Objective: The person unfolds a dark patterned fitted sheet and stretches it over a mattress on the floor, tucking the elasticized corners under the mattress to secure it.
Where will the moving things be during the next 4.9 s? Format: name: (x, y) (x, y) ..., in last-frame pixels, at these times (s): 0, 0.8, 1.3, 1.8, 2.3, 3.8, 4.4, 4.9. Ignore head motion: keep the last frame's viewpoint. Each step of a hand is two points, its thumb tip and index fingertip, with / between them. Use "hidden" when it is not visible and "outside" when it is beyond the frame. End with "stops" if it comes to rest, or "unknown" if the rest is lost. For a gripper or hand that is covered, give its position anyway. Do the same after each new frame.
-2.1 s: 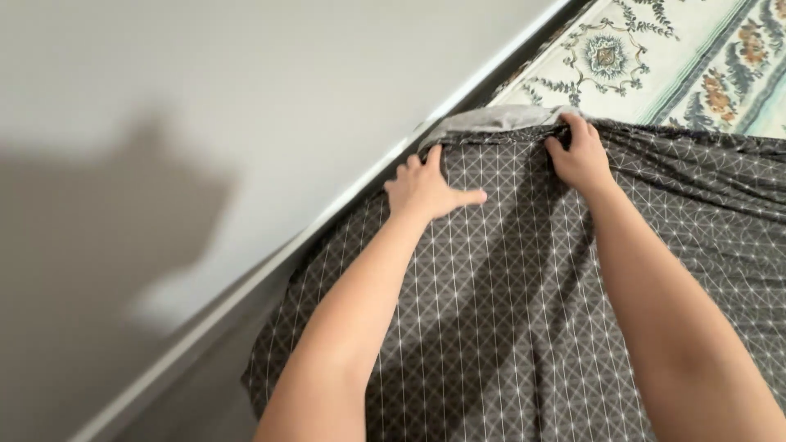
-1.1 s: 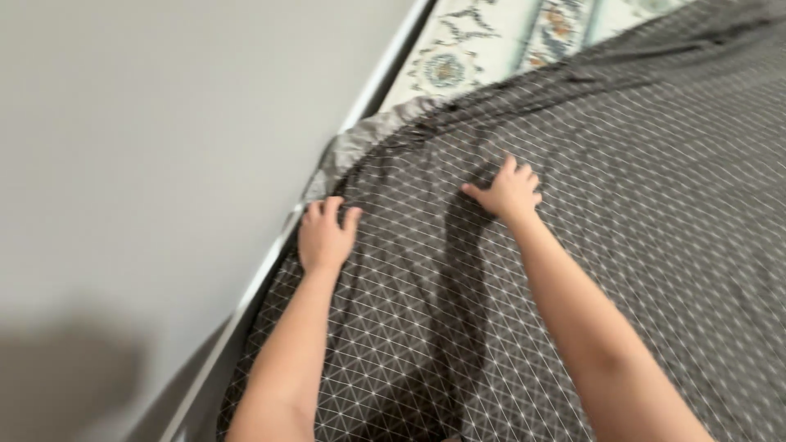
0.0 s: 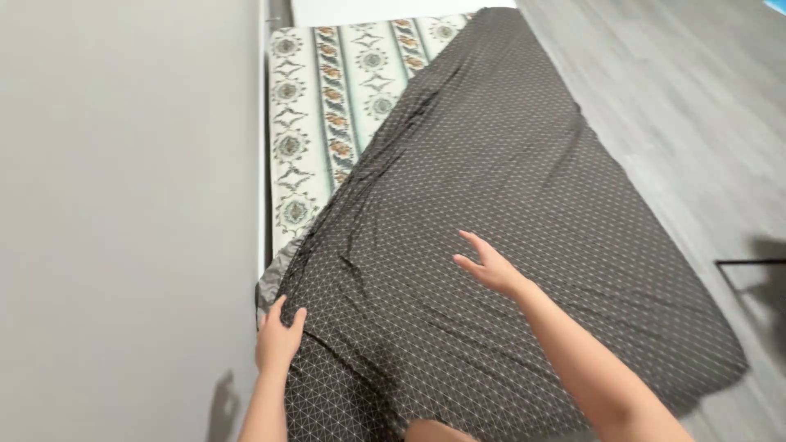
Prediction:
left hand: (303, 311)/(281, 296) (445, 223)/(402, 187) (672, 198)/(610, 164) (777, 130)/(716, 96) outside outside outside outside
right hand: (455, 260)/(461, 233) (753, 231)/(718, 193) outside outside outside outside outside outside

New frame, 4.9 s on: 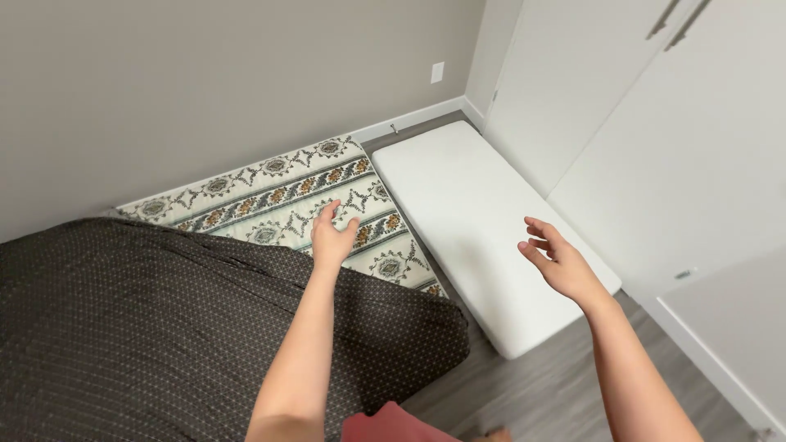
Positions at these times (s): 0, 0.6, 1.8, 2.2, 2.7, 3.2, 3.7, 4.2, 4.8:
left hand: (356, 221)/(336, 202) (429, 227)/(402, 217) (347, 145)/(322, 151) (325, 120)/(303, 128) (320, 128)/(299, 137) (310, 115)/(291, 124) (296, 63)/(277, 68) (269, 54)/(253, 63) (254, 50)/(240, 62)
right hand: (520, 242)/(526, 220) (541, 180)/(527, 166) (383, 89)/(369, 87) (350, 59)/(337, 60) (332, 72)/(321, 75) (329, 49)/(319, 52) (323, 6)/(315, 8) (300, 5)/(292, 8) outside

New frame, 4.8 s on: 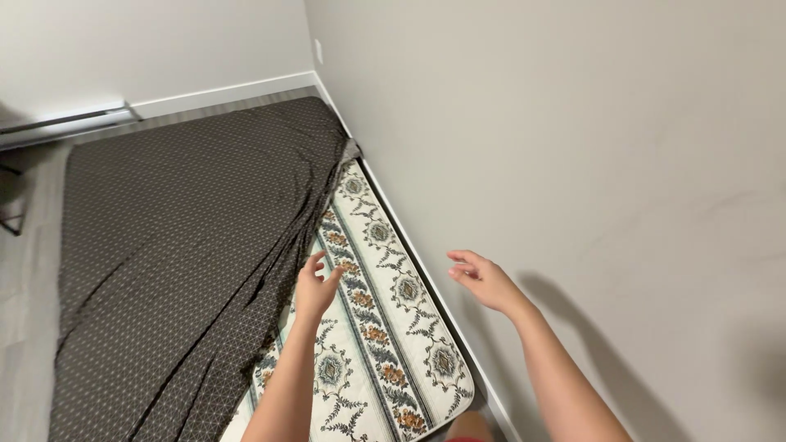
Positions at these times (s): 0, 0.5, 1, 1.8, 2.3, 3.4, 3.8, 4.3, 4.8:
left hand: (342, 269)/(322, 252) (363, 303)/(333, 295) (377, 372)/(344, 374) (299, 354)/(282, 358) (276, 337)/(278, 339) (301, 347)/(300, 343) (340, 337)/(342, 331) (390, 280)/(384, 276) (408, 298)/(404, 287)
right hand: (450, 271)/(450, 255) (455, 250)/(442, 238) (428, 269)/(415, 262) (338, 284)/(334, 280) (316, 273)/(315, 275) (349, 283)/(342, 284) (392, 276)/(385, 278) (406, 246)/(403, 244) (433, 257)/(434, 253)

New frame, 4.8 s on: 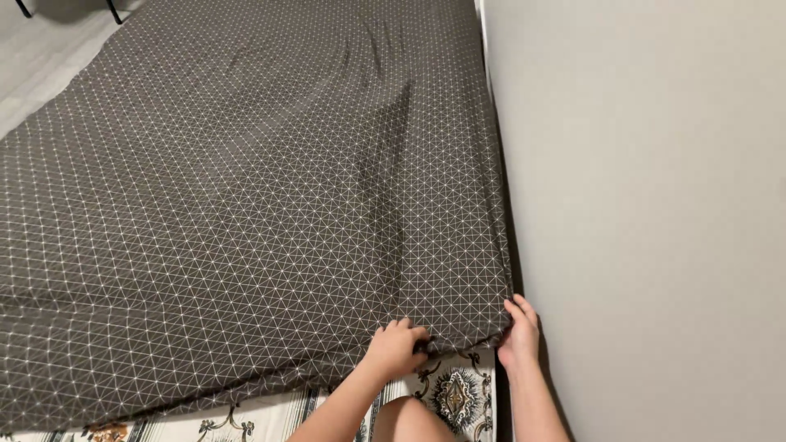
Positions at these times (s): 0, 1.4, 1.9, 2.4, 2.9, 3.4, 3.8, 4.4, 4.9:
dark patterned fitted sheet: (276, 209) (274, 254) (318, 395) outside outside outside outside outside outside
left hand: (423, 362)/(425, 335) (354, 381)/(342, 369) outside outside outside outside outside outside outside
right hand: (508, 301)/(510, 293) (468, 337)/(467, 326) (462, 438)/(467, 425) outside outside outside outside outside outside

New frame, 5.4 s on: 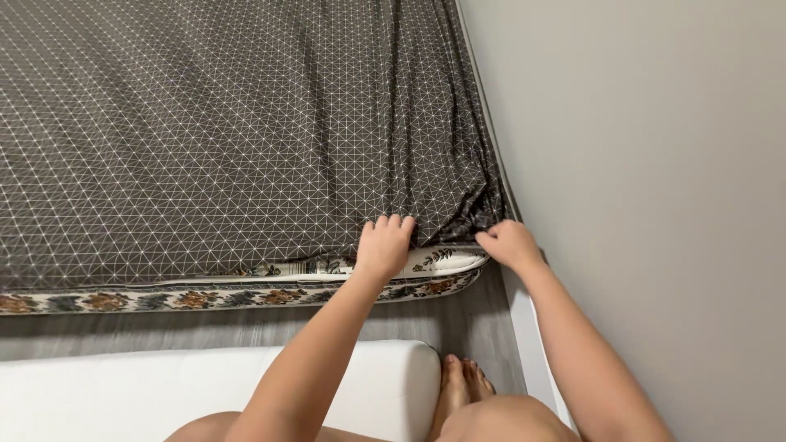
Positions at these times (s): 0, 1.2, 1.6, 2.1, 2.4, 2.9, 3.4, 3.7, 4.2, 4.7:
dark patterned fitted sheet: (246, 135) (262, 156) (250, 137) (254, 134) (252, 139) (247, 134) (254, 118) (257, 111) (256, 108) (250, 120)
floral patterned mattress: (246, 153) (246, 153) (246, 153) (246, 153) (246, 153) (247, 134) (254, 118) (257, 111) (256, 108) (250, 120)
left hand: (397, 243)/(407, 222) (428, 284)/(443, 263) (416, 286)/(418, 271) (392, 254)/(391, 256) (390, 257)/(391, 257) (387, 261)/(384, 260) (378, 246)/(380, 242) (378, 244)/(380, 240) (370, 244)/(373, 240) (379, 247)/(379, 247)
right hand: (480, 237)/(490, 242) (485, 248)/(488, 258) (465, 233)/(467, 240) (457, 224)/(458, 229) (459, 223)/(460, 224) (460, 227)/(457, 226) (470, 209)/(462, 202) (434, 227)/(437, 216) (410, 211)/(396, 207) (422, 222)/(404, 216)

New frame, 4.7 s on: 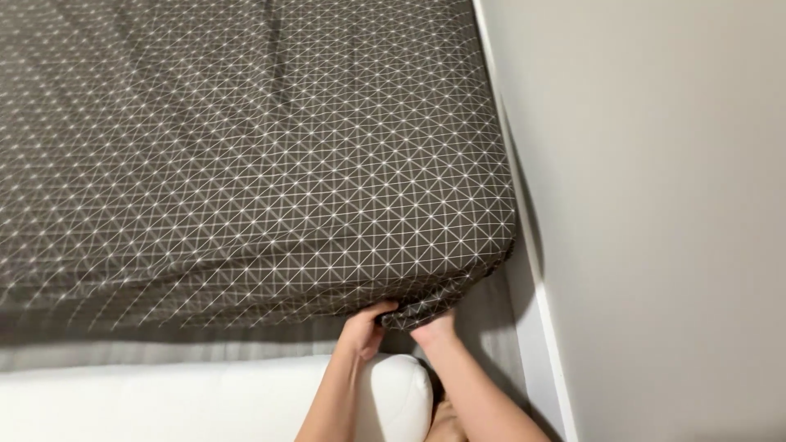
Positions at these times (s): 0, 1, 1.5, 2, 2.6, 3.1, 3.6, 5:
dark patterned fitted sheet: (258, 160) (255, 154) (257, 165) (247, 168) (253, 166) (275, 187) (260, 184) (326, 174)
floral patterned mattress: (258, 160) (243, 157) (241, 167) (227, 171) (231, 167) (251, 190) (238, 188) (294, 176)
left hand: (390, 305)/(390, 305) (370, 262)/(363, 248) (379, 269)/(393, 258) (302, 302)/(323, 275) (233, 321)/(252, 293) (247, 301)/(275, 272) (240, 301)/(262, 287) (212, 307)/(252, 294)
right hand: (440, 275)/(419, 267) (468, 261)/(442, 253) (467, 272)/(432, 271) (482, 277)/(456, 264) (490, 275)/(462, 260) (439, 300)/(420, 297) (386, 293)/(385, 293) (288, 356)/(275, 346)

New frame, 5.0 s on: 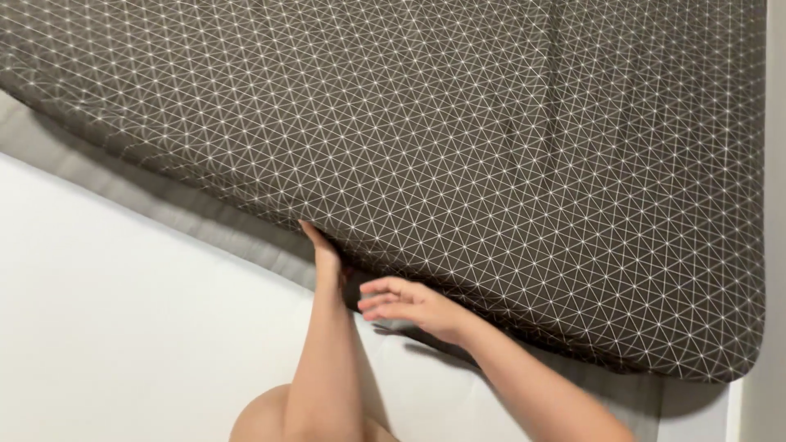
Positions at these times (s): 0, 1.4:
floral patterned mattress: (454, 147) (437, 150)
left hand: (306, 220)/(333, 222) (264, 281)/(276, 288)
right hand: (382, 307)/(366, 289) (307, 227)/(317, 206)

